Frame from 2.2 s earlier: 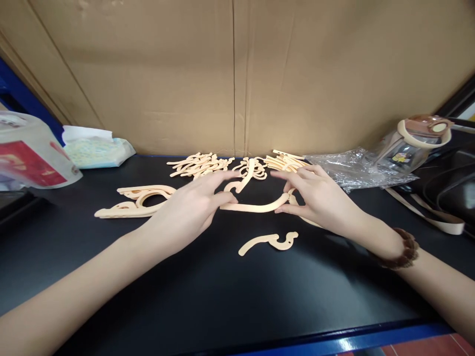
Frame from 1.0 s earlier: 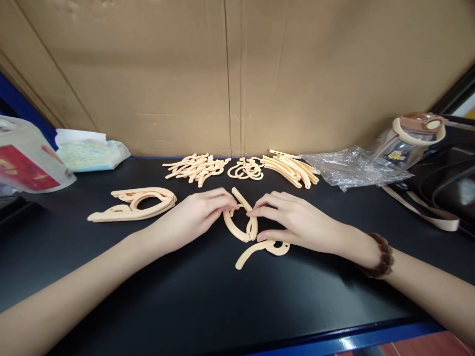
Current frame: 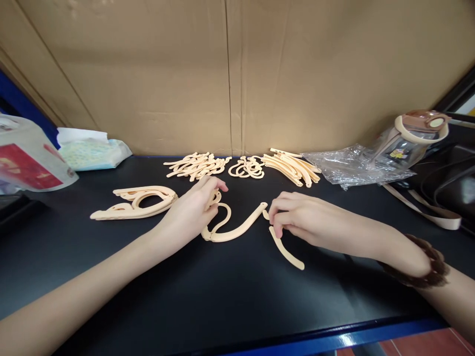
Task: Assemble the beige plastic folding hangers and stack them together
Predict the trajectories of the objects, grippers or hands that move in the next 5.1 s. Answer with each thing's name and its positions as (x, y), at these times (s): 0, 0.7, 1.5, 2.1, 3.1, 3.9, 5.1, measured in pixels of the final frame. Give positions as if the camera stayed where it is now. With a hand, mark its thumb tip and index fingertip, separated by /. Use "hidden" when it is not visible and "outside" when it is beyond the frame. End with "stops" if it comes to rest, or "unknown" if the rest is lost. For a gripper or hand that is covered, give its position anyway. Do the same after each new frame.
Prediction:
beige folding hanger: (223, 225) (208, 209) (207, 211) (206, 212) (205, 207) stops
beige notched hanger end piece: (279, 240) (294, 246) (297, 236) (291, 234) (267, 224) (263, 219) (266, 231)
left hand: (213, 204)/(225, 193) (255, 232)/(253, 225) (245, 234)/(256, 230) (242, 237)/(253, 233) (251, 229)/(257, 220) (248, 227)/(255, 217) (249, 234)/(255, 233)
right hand: (288, 223)/(281, 241) (288, 234)/(284, 221) (298, 224)/(282, 227) (302, 236)/(295, 240) (266, 229)/(286, 243) (268, 221)/(282, 242) (266, 246)/(285, 253)

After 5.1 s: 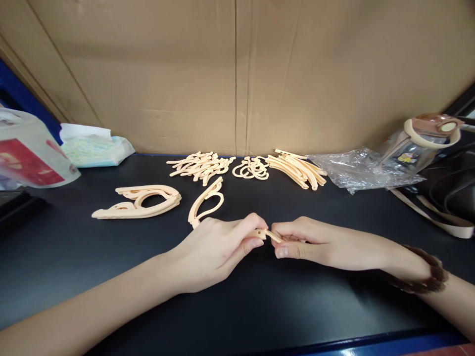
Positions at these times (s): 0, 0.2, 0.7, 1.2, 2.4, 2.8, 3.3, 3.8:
beige folding hanger: (206, 208) (205, 210) (204, 211) (204, 211) (243, 237) (256, 236) (263, 237) (248, 239)
beige notched hanger end piece: (275, 236) (277, 242) (281, 244) (282, 249) (295, 215) (279, 221) (273, 221) (254, 227)
left hand: (256, 238)/(262, 237) (257, 242)/(263, 244) (261, 246)/(269, 240) (261, 249)/(266, 251) (261, 251)/(268, 249) (248, 239)/(275, 233) (252, 255)/(267, 217) (234, 240)/(258, 198)
right hand: (275, 252)/(294, 259) (275, 262)/(297, 260) (271, 260)/(296, 255) (271, 268)/(301, 259) (303, 223)/(298, 233) (298, 217)/(285, 228) (291, 208)/(275, 201) (270, 279)/(251, 227)

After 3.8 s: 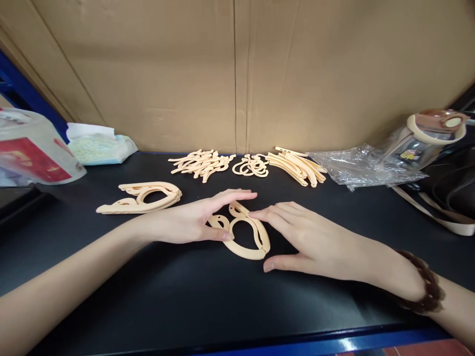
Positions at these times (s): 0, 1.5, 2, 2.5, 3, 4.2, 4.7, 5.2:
beige folding hanger: (245, 233) (131, 189) (144, 191) (146, 192) (153, 193) (141, 194) stops
pair of beige notched hanger end pieces: hidden hidden hidden hidden hidden hidden (199, 166) (220, 173)
left hand: (231, 234)/(256, 194) (147, 192)/(150, 171) (152, 201)/(163, 179) (155, 200)/(164, 179) (145, 207)/(171, 184) (197, 169)/(189, 159) (193, 172)/(192, 174) (216, 185)/(216, 191)
right hand: (266, 271)/(248, 222) (274, 224)/(266, 210) (275, 225)/(267, 211) (275, 226)/(266, 213) (275, 226)/(267, 214) (274, 228)/(266, 216) (274, 230)/(268, 217) (274, 226)/(267, 212)

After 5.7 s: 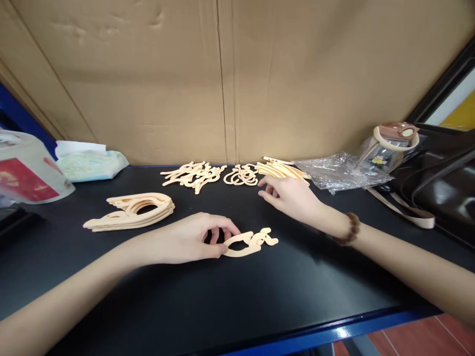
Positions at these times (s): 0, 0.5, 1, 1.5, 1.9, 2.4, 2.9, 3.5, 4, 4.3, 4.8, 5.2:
pair of beige notched hanger end pieces: (251, 242) (258, 258) stops
beige hanger hook: hidden (241, 178) (245, 195) (242, 221) (241, 219) (241, 221) (241, 227) (239, 234) (227, 248) stops
beige curved hanger arm: hidden hidden hidden hidden hidden hidden (284, 175) (272, 174) (238, 214) (246, 217) (251, 221) (249, 221)
beige curved hanger arm: hidden hidden hidden hidden hidden hidden (288, 174) (278, 172) (250, 214) (264, 219) stops
left hand: (229, 250)/(243, 245) (237, 250)/(251, 241) (240, 220)/(241, 192) (242, 219)/(242, 208) (239, 215)/(239, 207) (238, 216)/(239, 209) (239, 216)/(240, 216) (239, 227)/(245, 207) (228, 208)/(233, 197) (232, 212)/(240, 210) (234, 217)/(245, 210) (228, 217)/(240, 211)
right hand: (263, 191)/(260, 188) (246, 177)/(248, 185) (251, 205)/(254, 206) (272, 190)/(275, 188) (290, 178)/(295, 176) (294, 180)/(291, 173) (292, 180)/(292, 173) (283, 182)/(277, 173) (255, 228)/(250, 220) (264, 200)/(259, 193) (270, 193)/(273, 183) (259, 213)/(257, 210)

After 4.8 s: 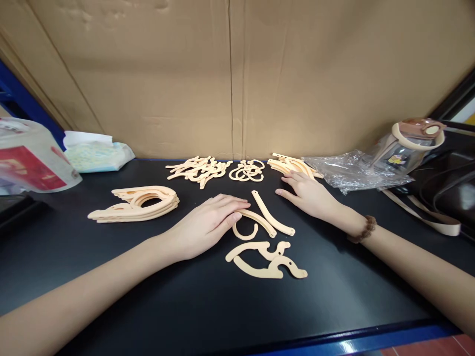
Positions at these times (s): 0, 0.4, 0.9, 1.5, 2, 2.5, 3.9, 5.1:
beige curved hanger arm: (258, 219) (255, 218) (254, 215) (247, 205) (242, 204) (244, 205) (246, 203) (248, 200)
beige curved hanger arm: (270, 218) (269, 217) (262, 200) (267, 196) (263, 206) (253, 219) (247, 209) (248, 205)
left hand: (239, 214)/(251, 207) (233, 213)/(246, 208) (239, 208)/(236, 212) (228, 200)/(225, 206) (228, 198)/(225, 208) (228, 199)/(226, 206) (235, 209)/(235, 206) (232, 206)/(234, 204)
right hand: (277, 190)/(280, 180) (266, 210)/(264, 207) (269, 205)/(272, 213) (273, 202)/(274, 209) (271, 212)/(259, 207) (271, 213)/(257, 213) (263, 213)/(258, 200) (266, 208)/(260, 200)

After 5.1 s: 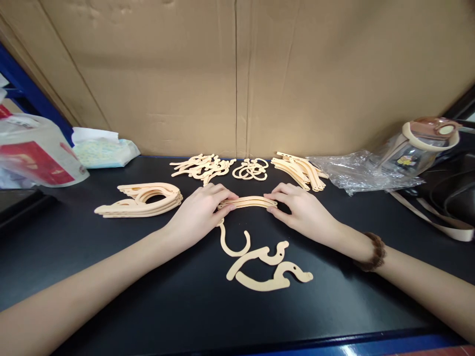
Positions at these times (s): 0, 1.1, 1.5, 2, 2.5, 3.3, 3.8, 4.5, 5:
beige hanger hook: (234, 244) (247, 226) (251, 216) (248, 203) (271, 192) (282, 179) (284, 176) (294, 180) (296, 180)
beige curved hanger arm: (251, 199) (244, 196) (251, 190) (253, 190) (248, 189) (255, 206) (255, 204) (249, 198) (250, 196)
beige curved hanger arm: (251, 204) (244, 201) (254, 195) (255, 195) (249, 193) (255, 214) stops
left hand: (235, 204)/(237, 202) (220, 199)/(240, 194) (242, 222)/(248, 223) (240, 194)/(242, 199) (241, 211)/(249, 188) (229, 206)/(245, 205) (230, 202)/(244, 202) (222, 196)/(237, 196) (239, 201)/(237, 201)
right hand: (269, 207)/(263, 199) (269, 222)/(251, 219) (269, 220)/(264, 220) (266, 214)/(257, 213) (265, 205)/(269, 213) (275, 185)/(277, 195) (276, 185)/(278, 195) (272, 191)/(275, 194) (273, 191)/(269, 183)

